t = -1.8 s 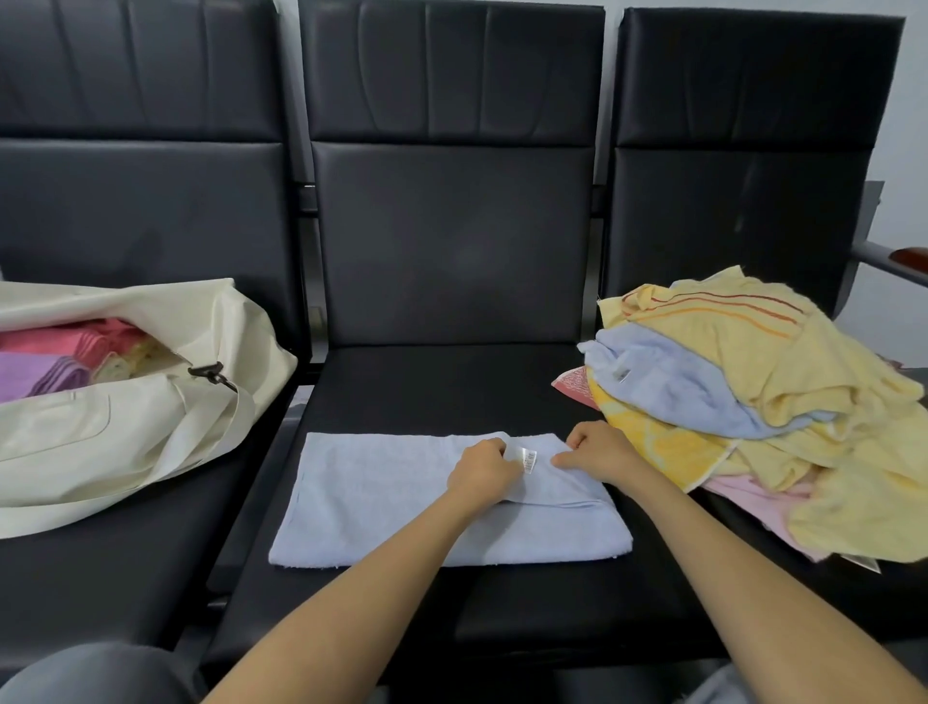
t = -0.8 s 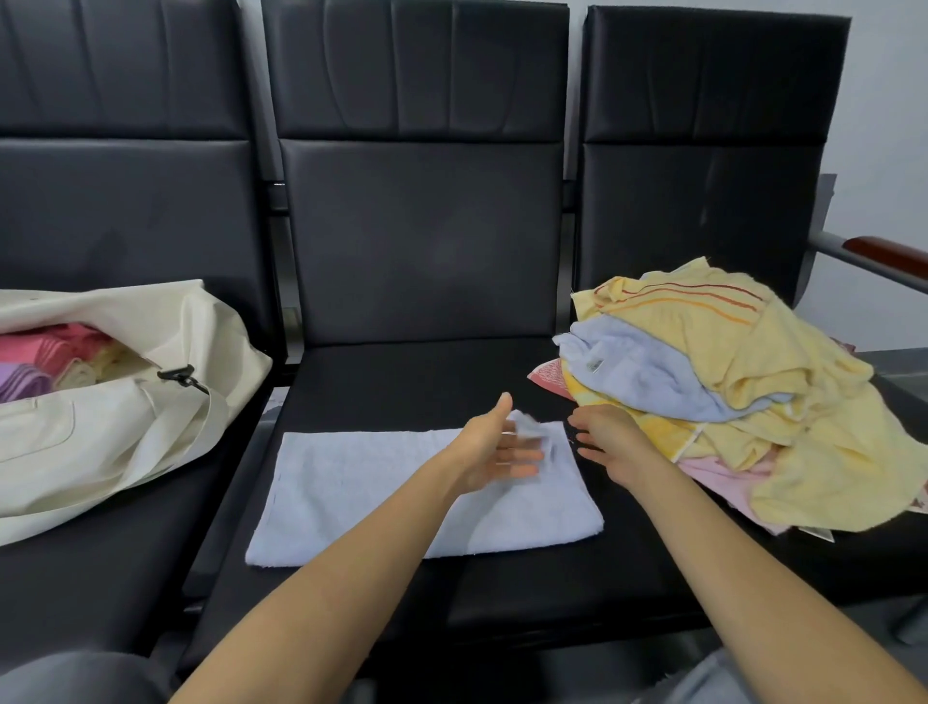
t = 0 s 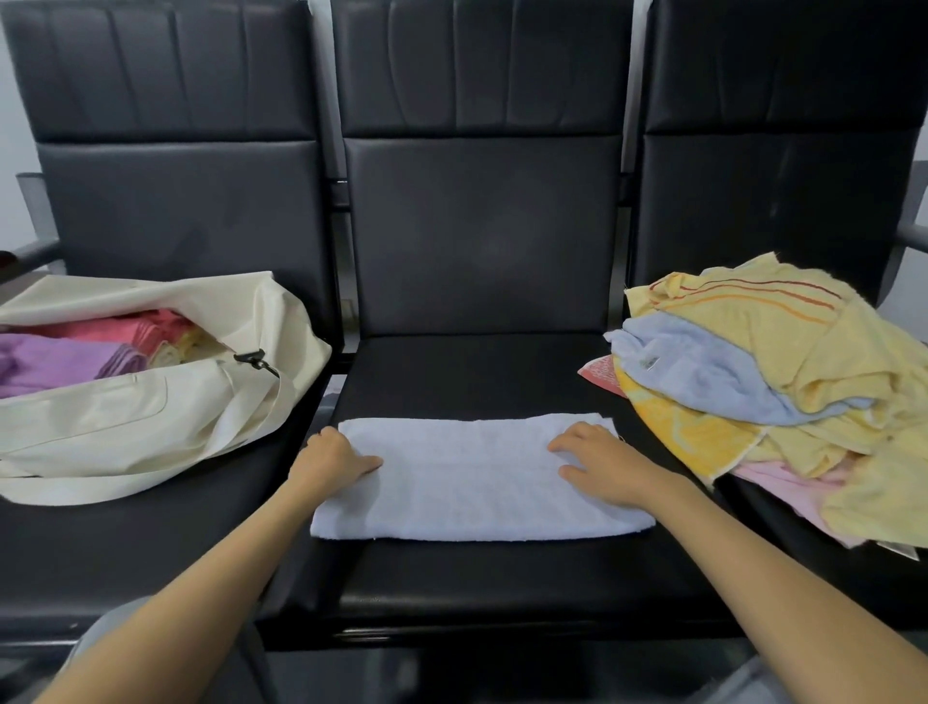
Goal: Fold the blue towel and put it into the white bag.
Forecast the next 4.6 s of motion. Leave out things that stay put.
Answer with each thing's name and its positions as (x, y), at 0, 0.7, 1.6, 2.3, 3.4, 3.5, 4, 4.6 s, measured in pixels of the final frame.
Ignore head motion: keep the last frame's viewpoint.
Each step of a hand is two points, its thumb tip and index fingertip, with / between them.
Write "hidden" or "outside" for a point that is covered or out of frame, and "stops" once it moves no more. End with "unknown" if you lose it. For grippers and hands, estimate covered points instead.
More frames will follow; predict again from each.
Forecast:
light blue towel: (478, 478) (500, 479) (565, 478) (557, 479) (486, 455) (481, 449) (379, 371) (184, 330)
left hand: (380, 458)/(333, 446) (413, 415)/(404, 407) (536, 469)/(526, 439) (522, 462)/(480, 464) (443, 458)/(439, 403) (436, 449)/(429, 397) (316, 384)/(306, 366) (145, 321)/(141, 301)
right hand: (559, 460)/(544, 438) (561, 454)/(545, 441) (607, 440)/(608, 396) (591, 456)/(626, 450) (520, 461)/(514, 409) (518, 456)/(511, 407) (432, 371)/(434, 347) (218, 322)/(214, 314)

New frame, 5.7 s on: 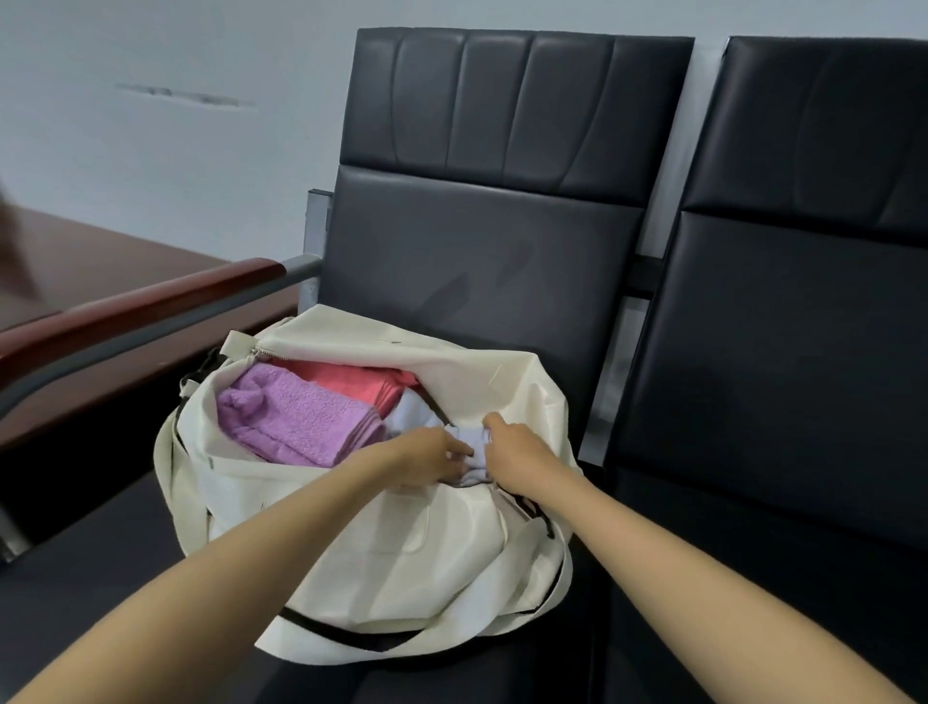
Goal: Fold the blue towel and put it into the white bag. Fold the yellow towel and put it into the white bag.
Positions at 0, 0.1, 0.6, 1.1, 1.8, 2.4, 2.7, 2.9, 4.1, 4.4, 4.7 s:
light blue towel: (442, 433) (446, 437) (456, 441) (452, 438) (451, 421) (461, 439) (430, 417) (431, 421) (439, 415) stops
left hand: (464, 463)/(465, 452) (462, 465)/(471, 456) (443, 466)/(483, 450) (447, 465)/(477, 450) (443, 456)/(461, 459) (434, 423)/(426, 425) (431, 454)/(421, 463) (445, 486)/(450, 478) outside outside outside
right hand: (482, 447)/(487, 427) (512, 438)/(507, 411) (537, 413)/(546, 423) (541, 413)/(550, 420) (540, 397)/(545, 407) (545, 424)/(553, 421) (452, 454)/(431, 436) (466, 458)/(428, 447) outside outside outside

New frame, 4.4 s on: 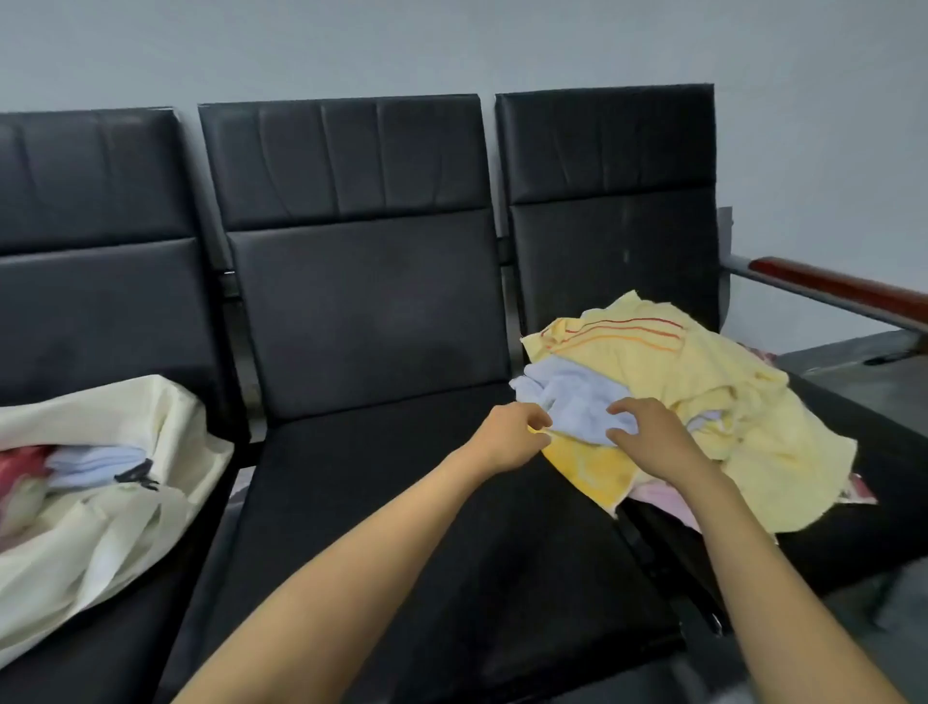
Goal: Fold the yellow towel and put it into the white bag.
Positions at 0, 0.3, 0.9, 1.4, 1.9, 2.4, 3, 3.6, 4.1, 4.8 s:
yellow towel with red and orange stripes: (652, 354) (657, 353) (611, 367) (413, 476) (391, 498) (387, 499) (402, 530) (417, 529) (429, 525) (410, 494)
crumpled light blue towel: (577, 399) (589, 390) (682, 365) (630, 377) stops
left hand: (547, 436)/(550, 422) (610, 425)/(609, 393) (575, 363)/(591, 368) (330, 494)/(316, 475) (292, 506)/(306, 463) (336, 489)/(344, 497) (376, 612)/(365, 558) (383, 590)/(370, 558) (395, 572)/(377, 557) (359, 543)/(348, 497)
right hand: (609, 431)/(607, 408) (663, 397)/(697, 362) (579, 378)/(575, 378) (418, 504)/(410, 503) (420, 492)/(423, 508) (400, 481)/(403, 491) (423, 584)/(418, 550) (426, 573)/(434, 534) (461, 549)/(464, 518) (485, 441)/(491, 452)

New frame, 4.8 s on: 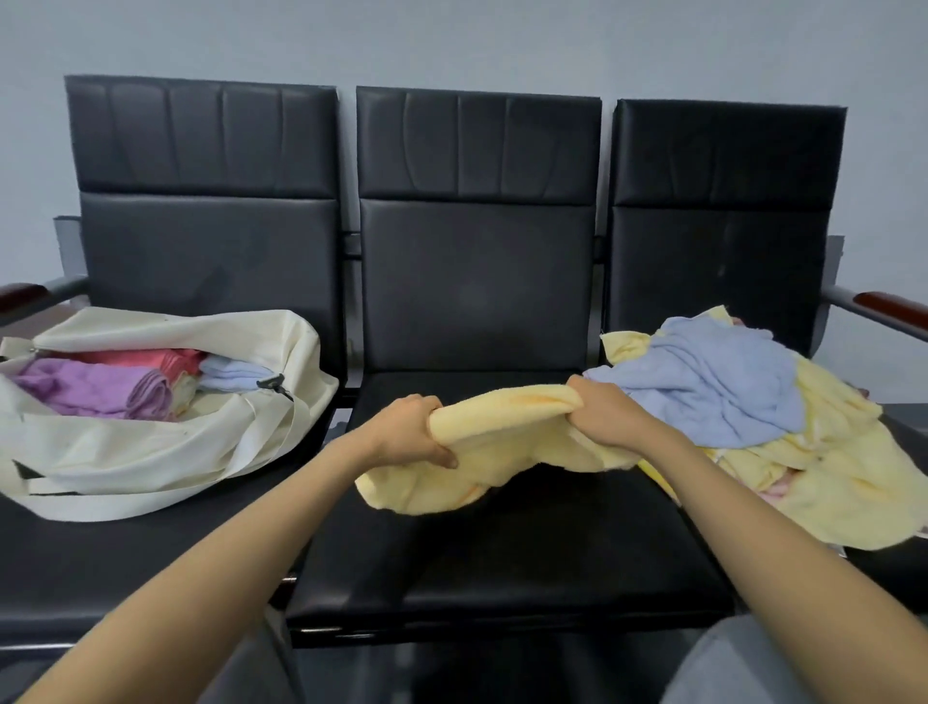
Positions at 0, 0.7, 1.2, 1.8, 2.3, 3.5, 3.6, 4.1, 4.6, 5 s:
yellow towel with red and orange stripes: (496, 438) (525, 489) (484, 395) (496, 498) (502, 492) (497, 507) (497, 509) (497, 510) (495, 491) (506, 388)
left hand: (456, 463)/(448, 426) (417, 417)/(421, 406) (418, 429)/(417, 411) (443, 463)/(431, 484) (470, 454)/(456, 460) (413, 443)/(403, 445) (412, 450)/(399, 446) (412, 458)/(401, 451) (404, 427)/(386, 426) (394, 272)/(384, 270)
right hand: (571, 404)/(576, 412) (580, 420)/(583, 392) (564, 404)/(551, 385) (538, 482)/(534, 475) (561, 411)/(555, 417) (568, 431)/(570, 433) (564, 435)/(570, 435) (569, 443)/(571, 441) (595, 428)/(610, 433) (655, 275)/(660, 274)

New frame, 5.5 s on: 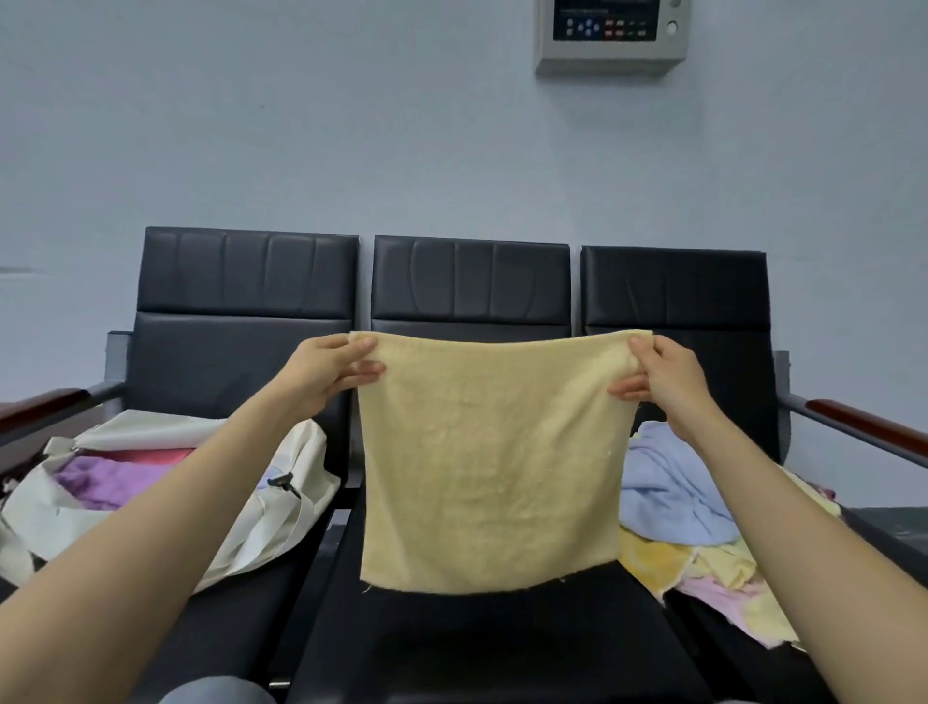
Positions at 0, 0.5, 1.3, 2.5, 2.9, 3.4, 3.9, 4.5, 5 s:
yellow towel with red and orange stripes: (493, 462) (484, 482) (490, 616) (478, 604) (473, 593) (525, 603) (545, 600) (533, 600) (541, 601)
left hand: (375, 340)/(381, 343) (376, 373)/(385, 382) (379, 541)/(370, 561) (398, 573)/(376, 578) (397, 526)/(396, 536) (541, 522)/(536, 529) (526, 545)/(535, 549) (509, 579)/(493, 551) (506, 577)/(477, 579)
right hand: (634, 339)/(624, 358) (613, 386)/(600, 392) (601, 550)/(596, 565) (555, 555)/(558, 525) (494, 586)/(500, 554) (551, 542)/(533, 549) (569, 577)/(580, 551) (536, 580)/(539, 554) (564, 583)/(605, 578)

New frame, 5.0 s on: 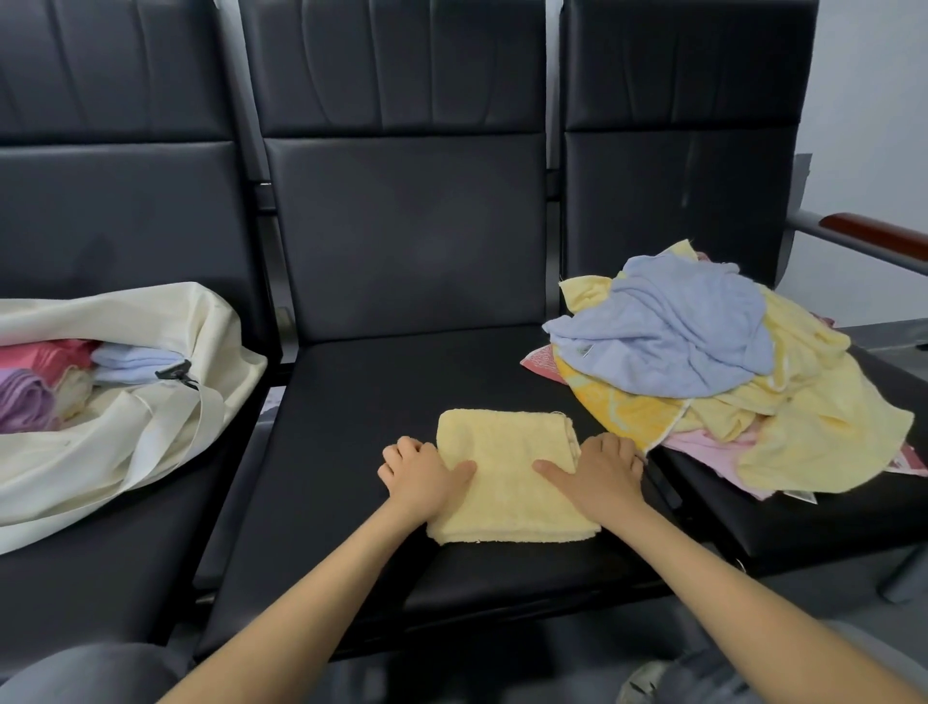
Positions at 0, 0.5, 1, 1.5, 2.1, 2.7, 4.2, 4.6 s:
yellow towel with red and orange stripes: (510, 476) (435, 452) (403, 424) (403, 412) (394, 407) (344, 402) (130, 370) (131, 372)
left hand: (469, 456)/(437, 459) (401, 435)/(388, 432) (357, 446)/(357, 379) (347, 425)/(344, 383) (333, 394)/(337, 399) (303, 412)/(315, 385) (135, 370)/(148, 362) (101, 375)/(139, 363)
right hand: (537, 456)/(584, 443) (478, 423)/(492, 425) (437, 418)/(433, 369) (444, 422)/(441, 383) (431, 390)/(425, 387) (390, 394)/(370, 393) (156, 375)/(154, 356) (142, 345)/(160, 356)

